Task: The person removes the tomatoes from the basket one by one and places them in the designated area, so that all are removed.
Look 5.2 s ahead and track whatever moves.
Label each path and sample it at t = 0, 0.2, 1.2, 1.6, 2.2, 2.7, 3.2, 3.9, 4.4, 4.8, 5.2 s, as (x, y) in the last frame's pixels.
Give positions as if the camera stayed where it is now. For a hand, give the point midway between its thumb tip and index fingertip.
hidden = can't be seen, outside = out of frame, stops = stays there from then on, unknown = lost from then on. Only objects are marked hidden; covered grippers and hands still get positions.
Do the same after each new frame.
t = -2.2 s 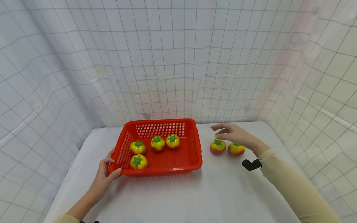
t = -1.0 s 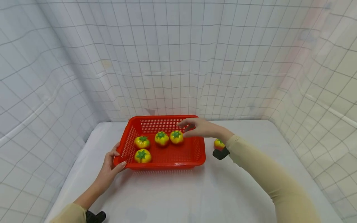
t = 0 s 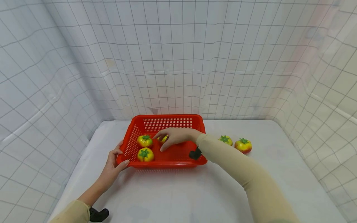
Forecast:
yellow-red tomato: (146, 155) (146, 155) (146, 155) (145, 156) (147, 156) (147, 156) (148, 156) (151, 157) (151, 156) (155, 152) (161, 146)
right hand: (152, 145) (149, 148) (142, 155) (142, 155) (142, 156) (142, 157) (142, 157) (145, 159) (146, 159) (149, 153) (154, 146)

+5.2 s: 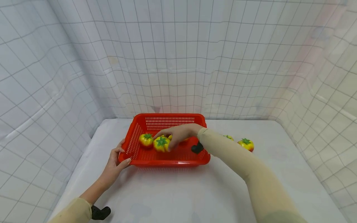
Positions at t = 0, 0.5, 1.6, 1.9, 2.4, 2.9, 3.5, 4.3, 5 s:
yellow-red tomato: (162, 144) (173, 133) (204, 127) (211, 127) (222, 127) (232, 129) (243, 131) (256, 135) (264, 140)
right hand: (156, 145) (167, 133) (199, 127) (205, 126) (217, 127) (227, 128) (237, 131) (251, 134) (257, 139)

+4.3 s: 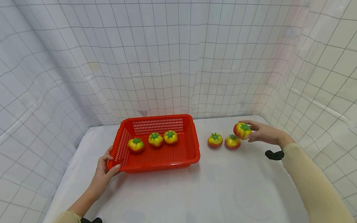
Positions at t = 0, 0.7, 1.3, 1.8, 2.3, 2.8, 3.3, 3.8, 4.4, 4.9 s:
yellow-red tomato: (242, 131) (249, 134) (252, 137) (252, 139) stops
right hand: (237, 130) (243, 134) (246, 138) (247, 139) (246, 140) (246, 140) (246, 140) (246, 140) (249, 140) (253, 136)

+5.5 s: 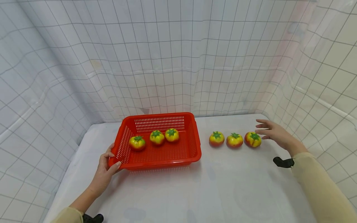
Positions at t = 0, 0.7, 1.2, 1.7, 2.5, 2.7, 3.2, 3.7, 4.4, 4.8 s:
right hand: (250, 125) (218, 125) (201, 126) (187, 124) (171, 120) (168, 120) (162, 124) (162, 127) (165, 133) (166, 134)

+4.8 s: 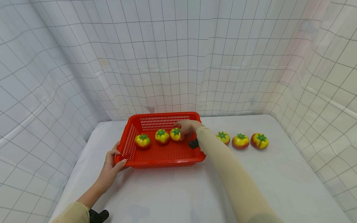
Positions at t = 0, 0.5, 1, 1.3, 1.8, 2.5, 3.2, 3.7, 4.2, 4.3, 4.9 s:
yellow-red tomato: (177, 134) (177, 135) (177, 135) (177, 135) (177, 134) (176, 132) (177, 125) (181, 123) (189, 124) (191, 124) (203, 127)
right hand: (171, 133) (170, 134) (169, 134) (170, 135) (170, 135) (169, 132) (171, 125) (175, 123) (184, 125) (185, 125) (197, 127)

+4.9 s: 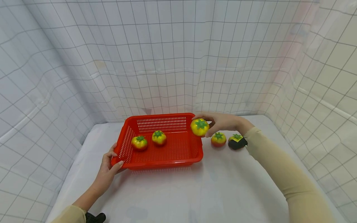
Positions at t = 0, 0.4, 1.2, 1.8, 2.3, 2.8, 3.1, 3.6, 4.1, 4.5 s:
yellow-red tomato: (200, 128) (207, 130) (219, 138) (220, 145) (220, 152) (220, 156) (220, 158) (220, 161) stops
right hand: (194, 128) (201, 130) (214, 138) (215, 146) (214, 152) (215, 156) (216, 158) (215, 160) stops

